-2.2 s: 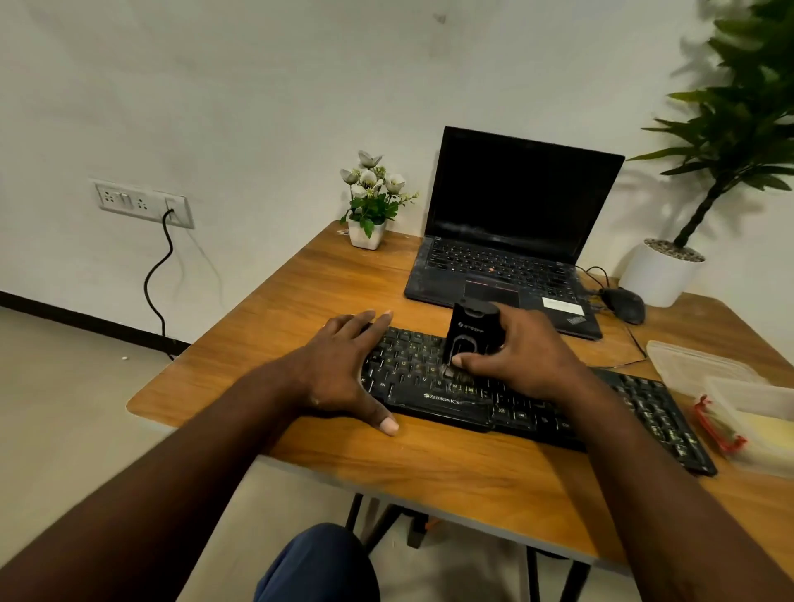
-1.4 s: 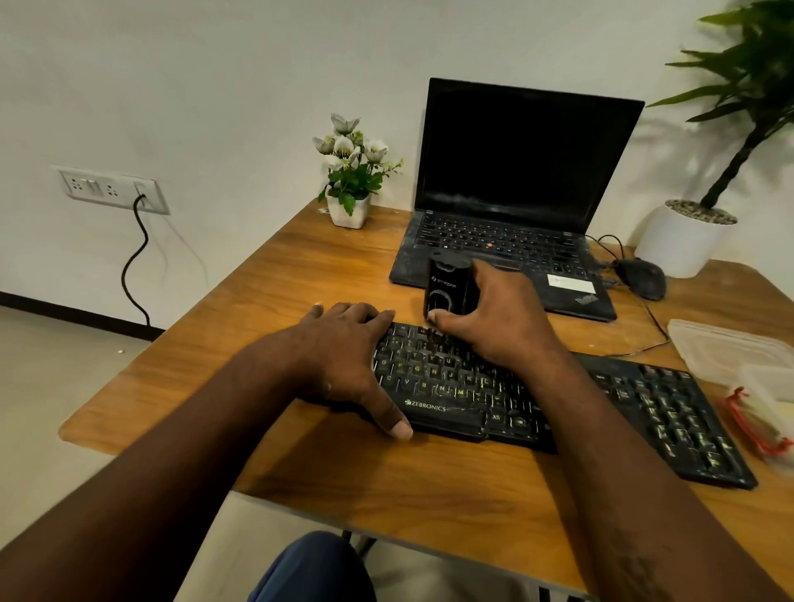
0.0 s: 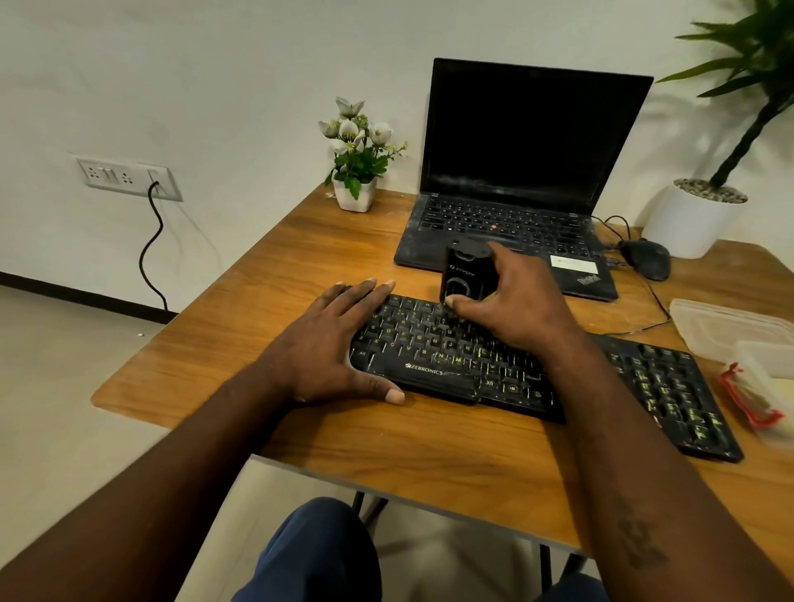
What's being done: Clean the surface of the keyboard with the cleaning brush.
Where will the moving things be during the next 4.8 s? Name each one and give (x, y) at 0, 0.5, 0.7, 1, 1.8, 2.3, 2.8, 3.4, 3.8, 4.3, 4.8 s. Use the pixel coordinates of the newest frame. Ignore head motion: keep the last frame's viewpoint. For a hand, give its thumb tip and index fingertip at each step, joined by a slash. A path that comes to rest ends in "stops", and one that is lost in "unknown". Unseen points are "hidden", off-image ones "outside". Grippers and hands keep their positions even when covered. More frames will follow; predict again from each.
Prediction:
black cleaning brush: (466, 274) (442, 308) (458, 278) (451, 316) (443, 309) (454, 302) (466, 285) (470, 266) (443, 277) (497, 285) (519, 284)
left hand: (402, 396)/(391, 277) (402, 394)/(392, 281) (401, 387)/(381, 268) (404, 385)/(383, 267) (403, 382)/(382, 275) (402, 380)/(382, 275) (401, 380)/(383, 275) (401, 380)/(381, 273) (401, 380)/(381, 275) (403, 385)/(385, 282) (445, 400)/(436, 289)
right hand: (446, 303)/(462, 255) (434, 335)/(435, 289) (440, 308)/(456, 258) (437, 342)/(441, 290) (430, 336)/(439, 288) (435, 329)/(451, 279) (444, 315)/(465, 265) (447, 289)/(479, 250) (424, 305)/(443, 258) (477, 309)/(502, 269) (495, 301)/(529, 263)

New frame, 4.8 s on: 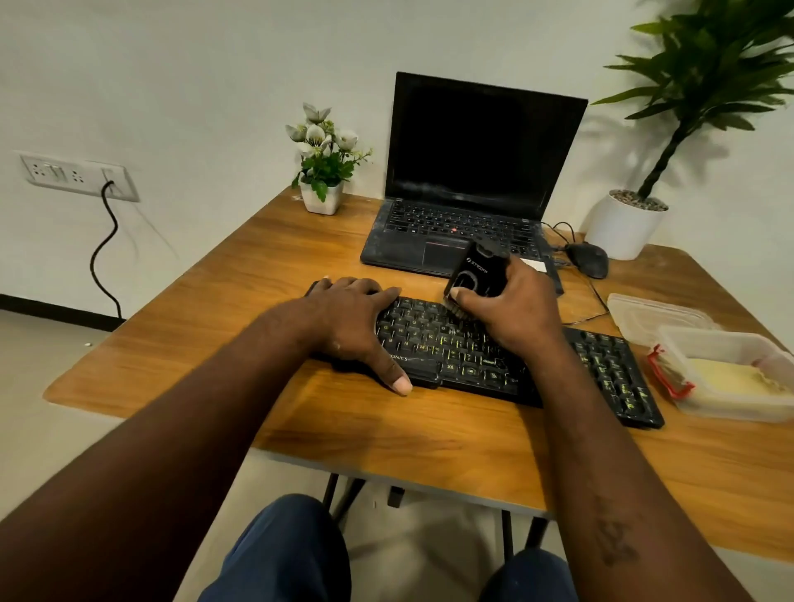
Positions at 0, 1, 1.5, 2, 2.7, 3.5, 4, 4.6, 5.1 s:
black cleaning brush: (475, 278) (424, 318) (429, 302) (444, 280) (454, 312) (475, 296) (461, 318) (450, 317) (473, 304)
left hand: (408, 384)/(400, 284) (392, 385)/(397, 275) (390, 385)/(390, 284) (390, 386)/(392, 283) (390, 386)/(393, 281) (380, 390)/(403, 285) (379, 389)/(406, 287) (412, 395)/(426, 298) (415, 403)/(430, 294)
right hand: (454, 293)/(484, 259) (411, 347)/(416, 297) (411, 328)/(421, 278) (423, 307)/(446, 261) (442, 342)/(448, 296) (460, 319)/(474, 280) (447, 348)/(454, 300) (440, 347)/(445, 302) (459, 329)/(473, 284)

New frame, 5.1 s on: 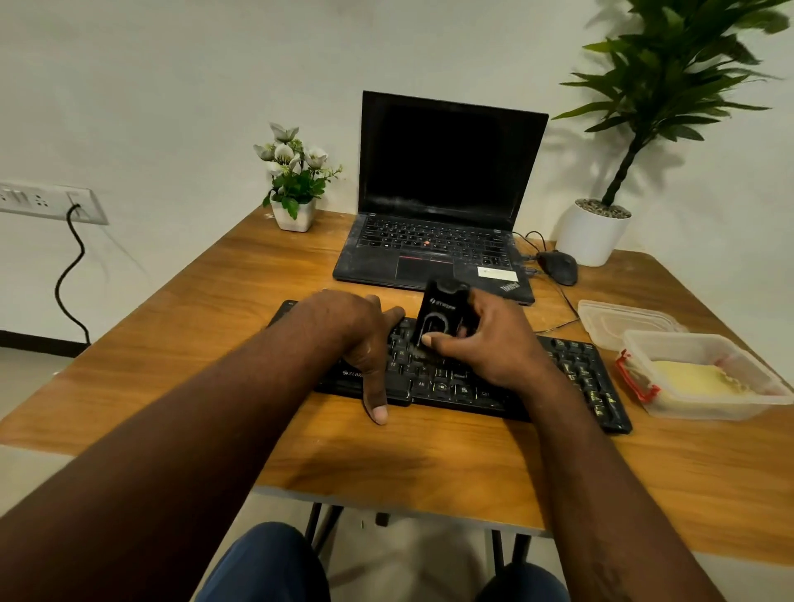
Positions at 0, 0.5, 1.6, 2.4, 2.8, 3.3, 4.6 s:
black cleaning brush: (442, 318) (453, 305) (460, 328) (436, 322) (457, 313) (507, 305) (525, 338)
right hand: (429, 343)/(441, 297) (438, 327)/(459, 287) (447, 353)/(460, 315) (424, 352)/(435, 309) (441, 336)/(460, 300) (484, 326)/(513, 288) (501, 356)/(538, 321)

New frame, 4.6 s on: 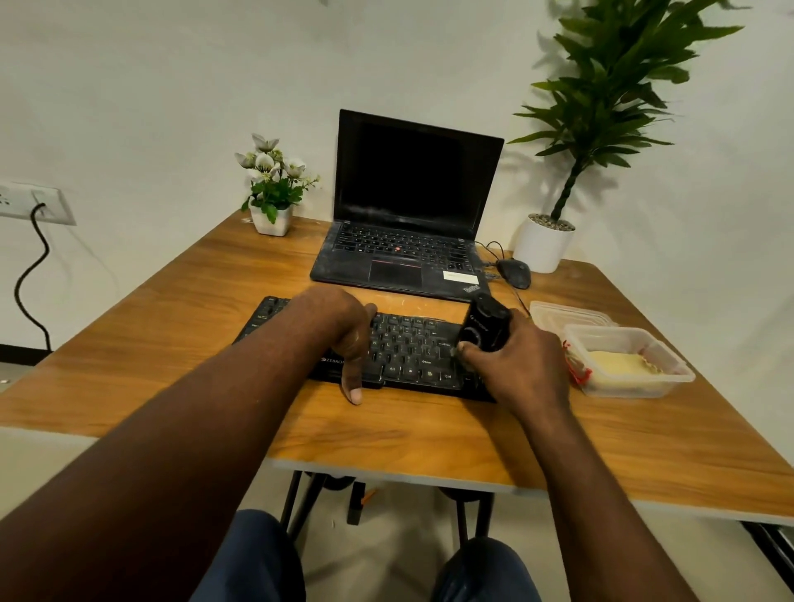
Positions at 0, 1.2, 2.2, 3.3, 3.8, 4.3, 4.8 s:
black cleaning brush: (481, 328) (443, 329) (446, 305) (518, 353) (504, 338) (563, 336) (510, 343)
left hand: (353, 399)/(372, 302) (397, 398)/(402, 308) (395, 401)/(403, 305) (399, 401)/(412, 305) (453, 404)/(454, 322) (426, 406)/(441, 331) (450, 420)/(457, 336)
right hand: (461, 343)/(493, 313) (424, 346)/(447, 311) (428, 322)/(449, 295) (498, 367)/(521, 335) (483, 352)/(506, 323) (541, 349)/(567, 324) (495, 360)/(511, 321)

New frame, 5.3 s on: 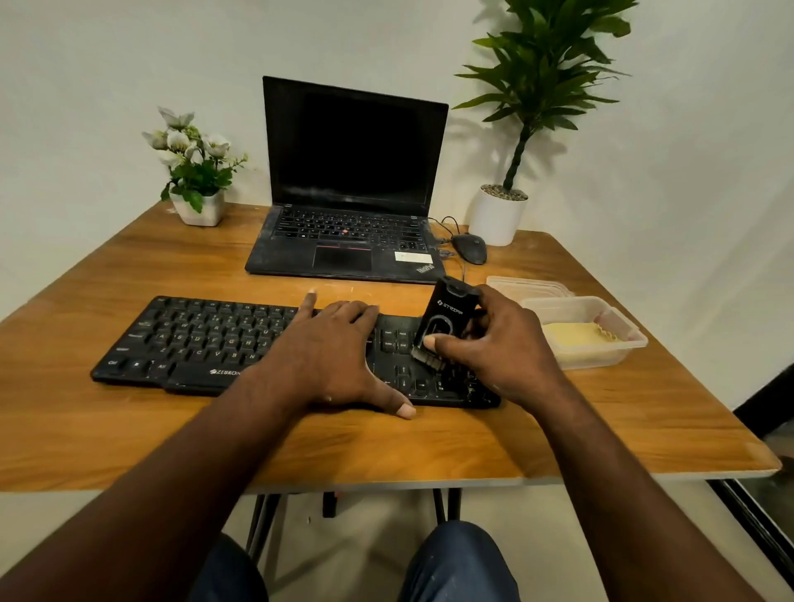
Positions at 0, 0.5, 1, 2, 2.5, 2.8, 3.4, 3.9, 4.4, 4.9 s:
black cleaning brush: (447, 320) (444, 306) (407, 309) (411, 282) (422, 292) (431, 288) (438, 300) (430, 307) (436, 296) (402, 291)
left hand: (414, 405)/(378, 298) (418, 394)/(378, 299) (391, 399)/(375, 367) (384, 382)/(364, 368) stops
right hand: (428, 336)/(454, 293) (422, 326)/(451, 275) (394, 331)/(411, 289) (394, 300)/(416, 261) (409, 311)/(427, 270) (417, 310)/(432, 261) (427, 331)/(431, 285) (416, 336)/(426, 290) (427, 321)/(437, 280) (388, 322)/(399, 274)

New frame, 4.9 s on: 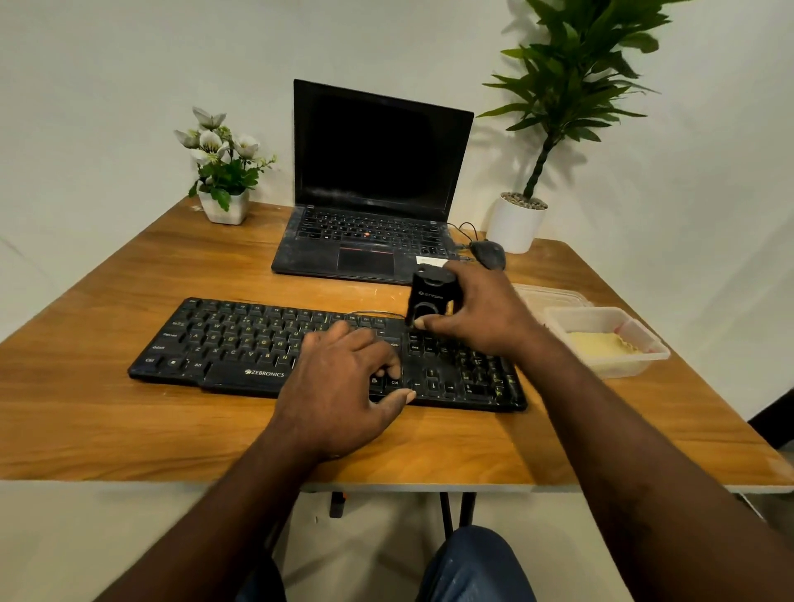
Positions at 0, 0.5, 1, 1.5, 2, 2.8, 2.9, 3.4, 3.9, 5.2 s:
black cleaning brush: (432, 297) (455, 326) (436, 333) (452, 349) (468, 317) (448, 357) (456, 335) (407, 319) (394, 314) (482, 301)
left hand: (415, 389)/(397, 372) (414, 388)/(396, 374) (414, 390)/(394, 374) (414, 390)/(395, 373) (413, 390)/(395, 373) (393, 391)/(381, 336) (390, 389)/(374, 325) (381, 383)/(362, 306) (360, 381)/(353, 298) (444, 423)/(424, 313)
right hand: (418, 327)/(428, 279) (447, 352)/(446, 301) (424, 360)/(427, 308) (446, 376)/(442, 322) (448, 340)/(466, 288) (429, 381)/(451, 333) (430, 358)/(459, 314) (390, 347)/(408, 294) (376, 336)/(396, 287) (461, 317)/(490, 280)

